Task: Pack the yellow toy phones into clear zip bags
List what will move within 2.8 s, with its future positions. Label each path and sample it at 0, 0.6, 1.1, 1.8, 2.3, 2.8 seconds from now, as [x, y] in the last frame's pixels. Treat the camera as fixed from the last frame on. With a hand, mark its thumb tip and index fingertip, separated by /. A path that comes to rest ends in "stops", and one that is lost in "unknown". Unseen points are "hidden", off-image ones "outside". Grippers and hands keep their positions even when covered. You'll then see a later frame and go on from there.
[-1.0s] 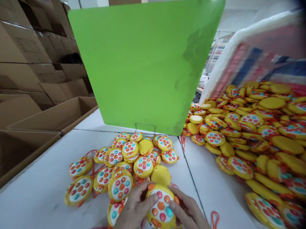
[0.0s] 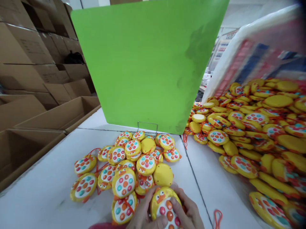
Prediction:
yellow duck toy phone: [167, 210] [164, 214] outside outside outside outside
left hand: [163, 214]/[157, 188] [165, 225]/[158, 190] outside outside outside outside
right hand: [172, 199]/[169, 189] [174, 213]/[172, 196] unknown

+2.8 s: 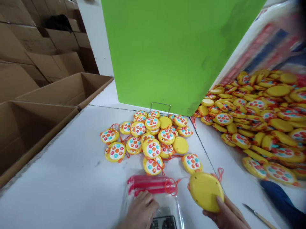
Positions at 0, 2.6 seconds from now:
yellow duck toy phone: [207, 191] [158, 217]
left hand: [152, 210]/[157, 214] [148, 196]/[150, 197]
right hand: [215, 188]/[205, 177] [164, 199]/[161, 203]

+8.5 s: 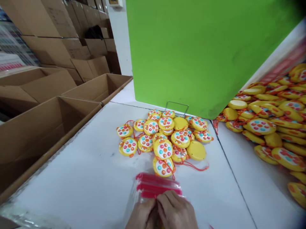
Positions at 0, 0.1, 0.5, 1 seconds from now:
yellow duck toy phone: hidden [161, 224] [163, 224] outside
clear bag with pink strip: [157, 213] [157, 213] [158, 214] [168, 215]
right hand: [162, 198]/[159, 207] [163, 199]/[160, 206] [172, 199]/[170, 207] [220, 215]/[215, 207]

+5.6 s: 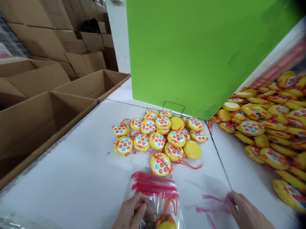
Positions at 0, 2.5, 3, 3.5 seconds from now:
yellow duck toy phone: [161, 165] hidden hidden [158, 225]
left hand: [149, 203]/[149, 213] [162, 218]/[164, 216] [142, 206]/[144, 201] [150, 200]/[151, 210]

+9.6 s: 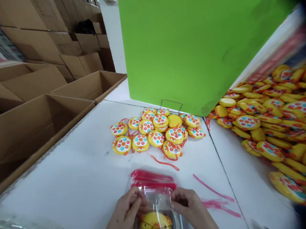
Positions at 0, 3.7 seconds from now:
yellow duck toy phone: [175, 135] [158, 215]
right hand: [171, 205]/[174, 206] [194, 186]/[195, 190]

